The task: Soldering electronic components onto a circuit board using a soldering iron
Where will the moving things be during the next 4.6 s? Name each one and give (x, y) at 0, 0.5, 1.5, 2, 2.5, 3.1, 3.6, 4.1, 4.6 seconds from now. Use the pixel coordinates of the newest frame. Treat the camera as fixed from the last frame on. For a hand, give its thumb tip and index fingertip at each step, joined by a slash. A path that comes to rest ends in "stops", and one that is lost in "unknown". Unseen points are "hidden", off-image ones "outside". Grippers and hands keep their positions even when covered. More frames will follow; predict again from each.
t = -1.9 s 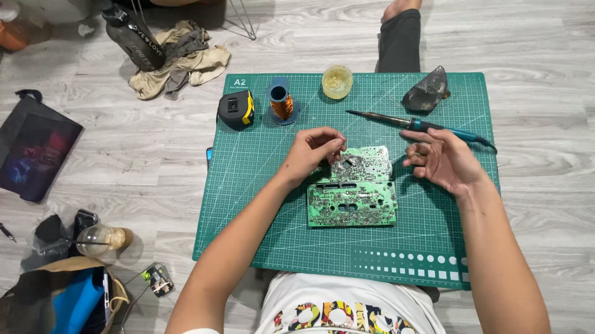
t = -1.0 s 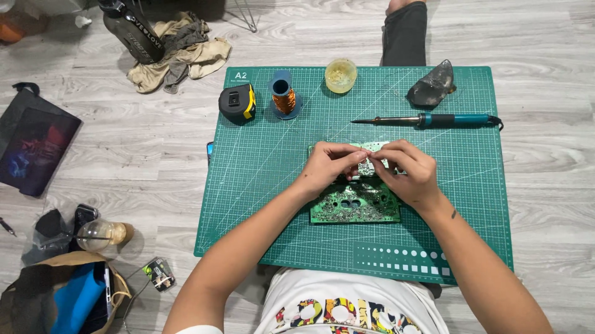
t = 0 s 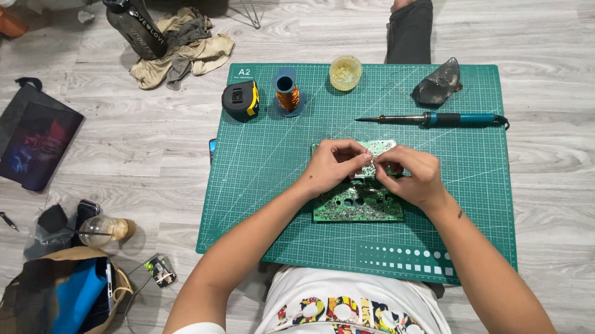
small thin piece of wire: (373, 160) (369, 159) (368, 161) (368, 157) (368, 157) (368, 161) (368, 153) (332, 129) (336, 132)
left hand: (366, 158)/(370, 157) (366, 155)/(367, 156) (364, 158)/(367, 159) (362, 157)/(365, 159) (361, 154)/(366, 154) (364, 164)/(366, 158) (362, 153)/(365, 150) (328, 128)/(332, 125) (329, 131)/(334, 128)
right hand: (374, 160)/(377, 160) (371, 159)/(372, 159) (371, 163)/(372, 163) (373, 158)/(371, 161) (372, 156)/(371, 156) (373, 164)/(373, 163) (374, 158)/(372, 159) (376, 156)/(375, 141) (347, 149)/(344, 132)

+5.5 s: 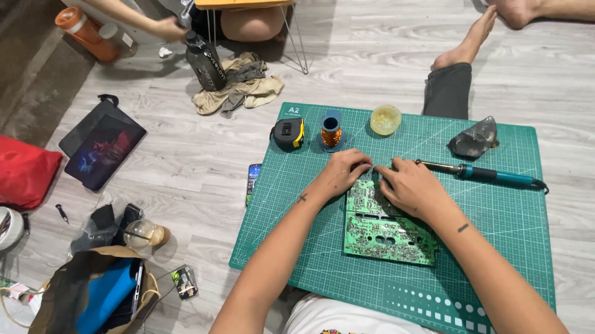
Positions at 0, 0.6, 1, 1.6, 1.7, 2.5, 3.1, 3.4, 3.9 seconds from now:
left hand: (368, 166)/(371, 165) (364, 162)/(366, 159) (356, 148)/(356, 164) (364, 164)/(367, 163) (366, 164)/(368, 164) (358, 148)/(361, 145) (378, 166)/(381, 165) (380, 175)/(381, 174) (384, 179)/(385, 178)
right hand: (382, 181)/(380, 172) (379, 182)/(379, 170) (379, 180)/(375, 165) (380, 178)/(377, 167) (381, 178)/(378, 167) (383, 188)/(380, 185) (461, 178)/(467, 156) (462, 180)/(462, 160) (473, 175)/(472, 155)

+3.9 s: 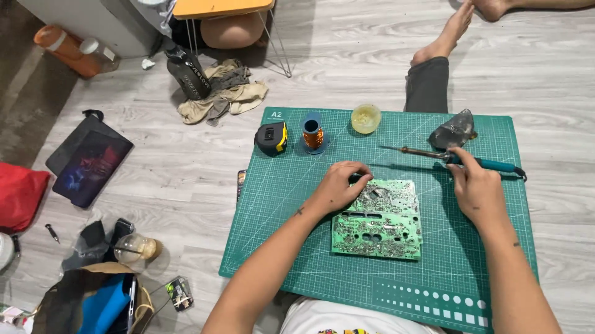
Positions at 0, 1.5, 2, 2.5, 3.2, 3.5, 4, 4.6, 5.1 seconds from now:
teal and black soldering iron: (451, 158) (459, 174) stops
right hand: (454, 168)/(452, 149) (446, 169)/(443, 164) (442, 170)/(437, 174) stops

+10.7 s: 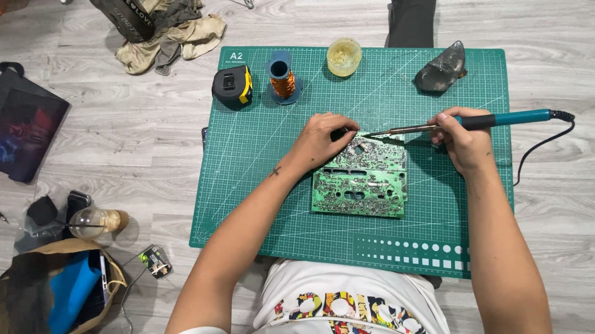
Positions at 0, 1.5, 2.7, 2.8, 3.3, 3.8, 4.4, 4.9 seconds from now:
teal and black soldering iron: (456, 123) (455, 125) (456, 124) (459, 122) (474, 121) stops
left hand: (353, 133)/(358, 129) (354, 134)/(357, 129) (354, 134)/(358, 131) (353, 135)/(359, 130) (356, 135)/(360, 130) (374, 134)/(379, 130) stops
right hand: (440, 116)/(436, 120) (439, 118)/(435, 123) (440, 117)/(435, 121) (442, 115)/(437, 120) (461, 110)/(459, 118) (466, 112)/(465, 119) stops

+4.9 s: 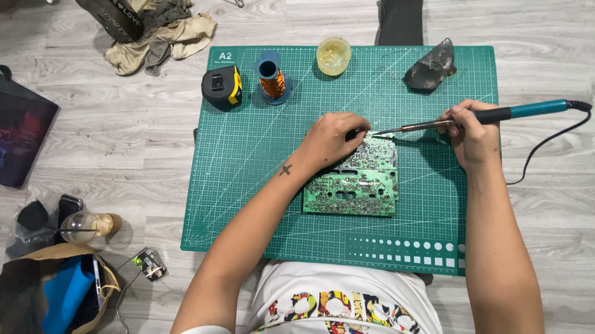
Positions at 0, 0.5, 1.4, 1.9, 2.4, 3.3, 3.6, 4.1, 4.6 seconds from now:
teal and black soldering iron: (468, 119) (465, 117) (437, 119) (417, 115) stops
left hand: (362, 132)/(366, 129) (364, 131)/(368, 127) (354, 120)/(357, 111) (348, 135)/(354, 130) (357, 147)/(363, 142) (357, 151)/(363, 146) (355, 152)/(361, 148) (357, 160)/(361, 152) (358, 156)/(364, 145)
right hand: (455, 108)/(456, 114) (452, 108)/(452, 117) (429, 113)/(428, 105) (396, 136)/(394, 133) (367, 145)/(367, 140) (373, 146)/(370, 145) (372, 147)/(370, 146) (369, 148)/(368, 149) (366, 152)/(368, 152)

